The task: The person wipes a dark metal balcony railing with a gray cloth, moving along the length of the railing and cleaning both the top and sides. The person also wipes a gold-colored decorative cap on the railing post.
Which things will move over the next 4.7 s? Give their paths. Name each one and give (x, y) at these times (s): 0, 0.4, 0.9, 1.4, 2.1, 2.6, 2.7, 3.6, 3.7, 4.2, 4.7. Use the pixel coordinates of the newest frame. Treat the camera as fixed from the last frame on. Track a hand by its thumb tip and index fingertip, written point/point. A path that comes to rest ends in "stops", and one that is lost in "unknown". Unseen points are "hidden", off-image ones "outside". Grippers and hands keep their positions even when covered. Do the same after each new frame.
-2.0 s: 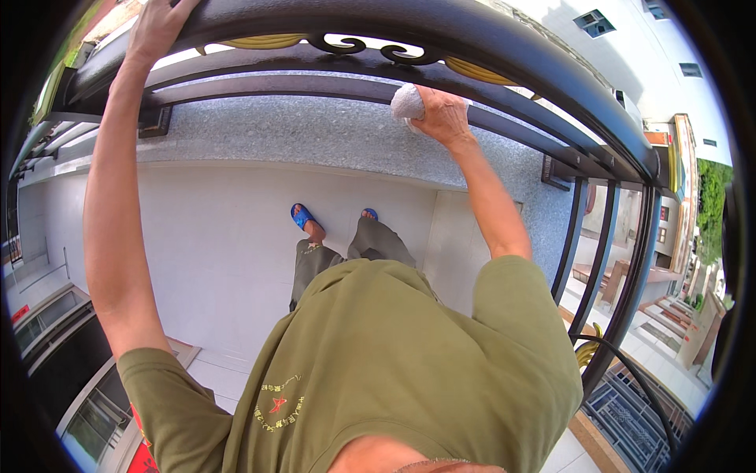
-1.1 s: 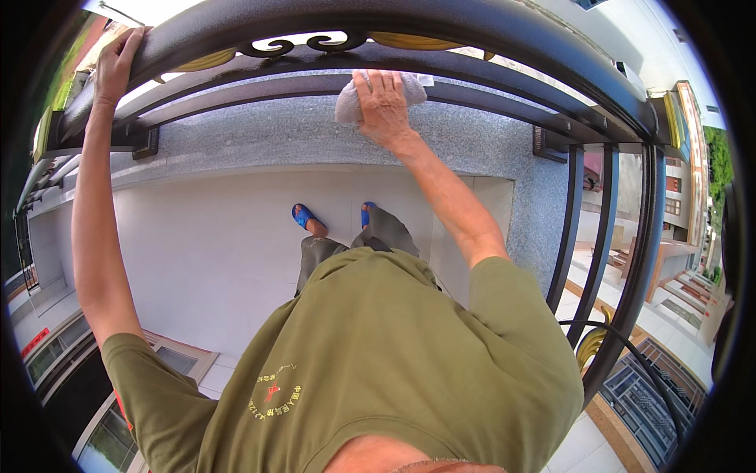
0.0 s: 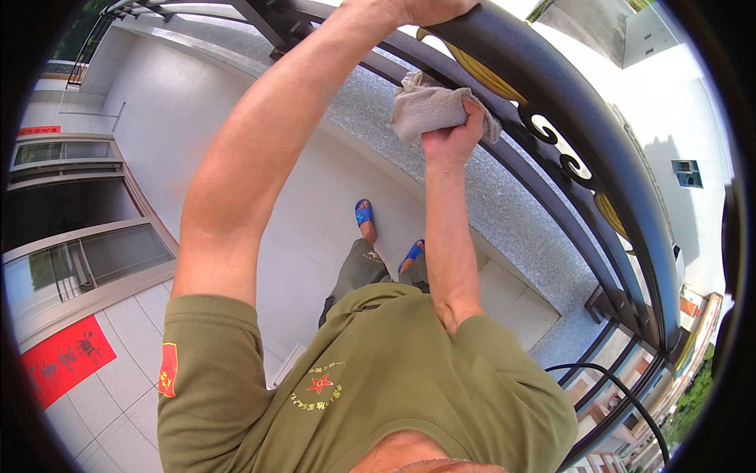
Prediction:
gray cloth: (437, 111) (322, 47) (303, 45) (514, 172) (408, 96) (531, 198) (571, 243) (505, 194) (486, 175) (358, 91) (307, 62)
left hand: outside (509, 10)/(480, 19) (513, 17)/(484, 25) outside/(479, 1) outside outside outside outside outside (508, 14)/(483, 25) (526, 43)/(514, 42)
right hand: (472, 99)/(464, 86) (340, 17)/(336, 19) (335, 16)/(327, 18) (513, 170)/(534, 159) (372, 85)/(377, 55) (519, 204)/(535, 172) (561, 246)/(579, 224) (530, 200)/(530, 191) (510, 176)/(509, 167) (385, 75)/(375, 74) (327, 43)/(325, 44)

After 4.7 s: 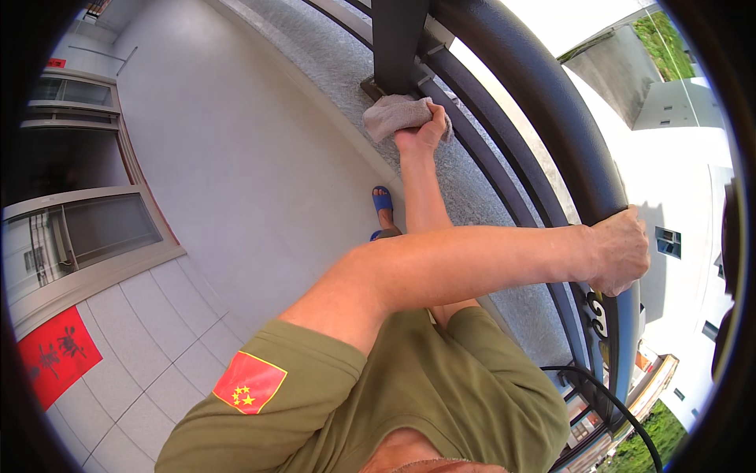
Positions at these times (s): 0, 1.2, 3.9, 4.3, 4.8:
gray cloth: (399, 117) (412, 131) (395, 127) (387, 108) (443, 82)
left hand: (626, 275)/(618, 259) outside outside outside outside
right hand: (431, 106)/(425, 103) (409, 125)/(424, 111) (394, 138)/(413, 122) (399, 107)/(416, 105) (431, 73)/(459, 52)

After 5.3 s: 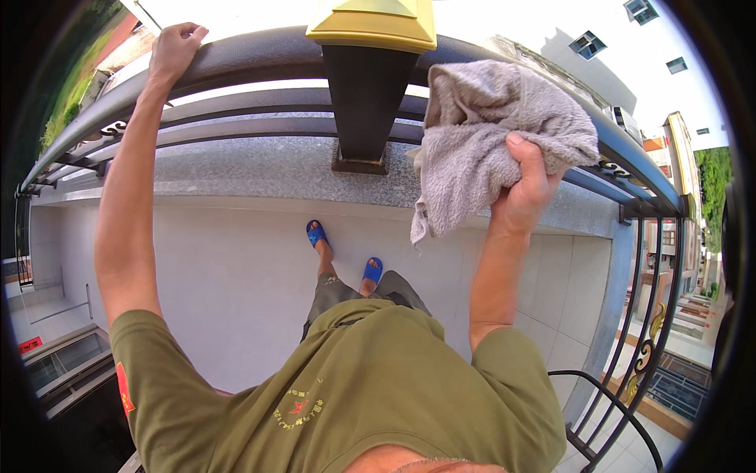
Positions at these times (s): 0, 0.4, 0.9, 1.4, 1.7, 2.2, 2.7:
gray cloth: (490, 132) (455, 95) (593, 126) (411, 6) outside (388, 14) (395, 13)
left hand: (203, 29)/(200, 29) (208, 26)/(205, 28) (221, 24)/(219, 27) (210, 28)/(207, 31) stops
right hand: (516, 129)/(521, 108) (441, 85)/(447, 46) (590, 124)/(596, 104) (285, 40)/outside outside (301, 86)/(286, 48) outside

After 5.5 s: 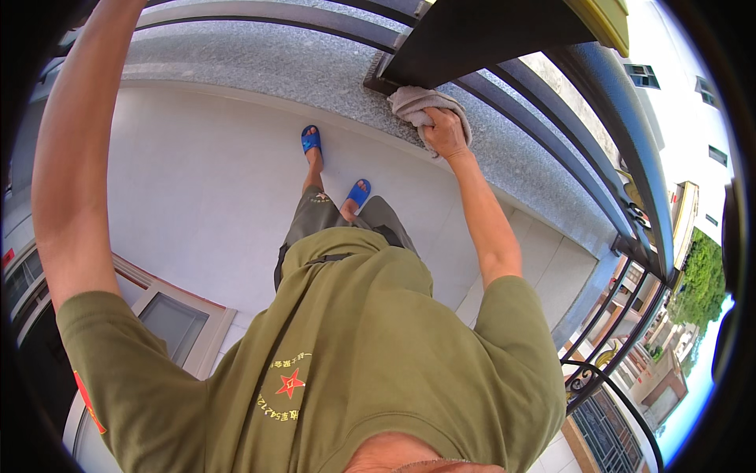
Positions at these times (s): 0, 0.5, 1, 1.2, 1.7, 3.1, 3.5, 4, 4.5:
gray cloth: (425, 111) (445, 122) (382, 160) (393, 173) (332, 128) (360, 75) (395, 64) (398, 70) (389, 89)
right hand: (425, 124)/(421, 111) (445, 83)/(449, 75) (397, 159)/(392, 138) (412, 160)/(414, 132) (637, 130)/(651, 119) (654, 125)/(653, 122) (652, 118)/(649, 115) (653, 119)/(650, 117) (653, 113)/(648, 110)

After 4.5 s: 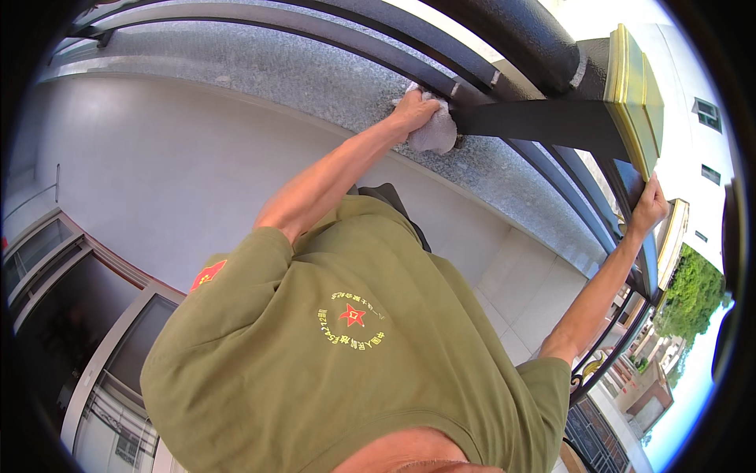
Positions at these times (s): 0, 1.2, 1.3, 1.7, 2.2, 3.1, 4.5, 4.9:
gray cloth: (431, 127) (486, 101) (463, 134) (584, 52) (516, 26) (509, 8) outside (609, 52)
left hand: (431, 106)/(434, 103) (484, 104)/(485, 86) (479, 121)/(489, 100) (564, 64)/(564, 35) (577, 20)/(538, 6) (458, 26)/outside (506, 46)/outside (697, 130)/(647, 84)

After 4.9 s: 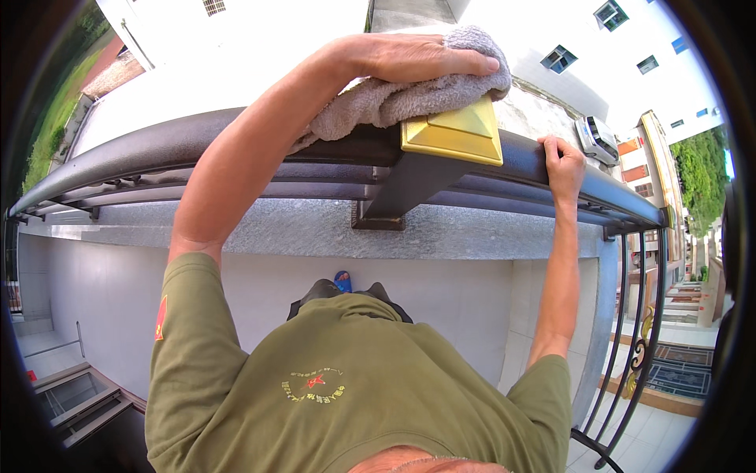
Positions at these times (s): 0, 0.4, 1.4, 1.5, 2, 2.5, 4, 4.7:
gray cloth: (408, 95) (381, 87) (337, 103) (347, 108) (398, 97) (390, 107) (292, 131) (304, 146)
left hand: (502, 75)/(469, 76) (446, 47)/(454, 53) (391, 77)/(401, 76) (398, 70)/(414, 63) (374, 137)/(414, 94) (368, 147)/(403, 106) (261, 78)/(258, 44) (262, 99)/(251, 56)

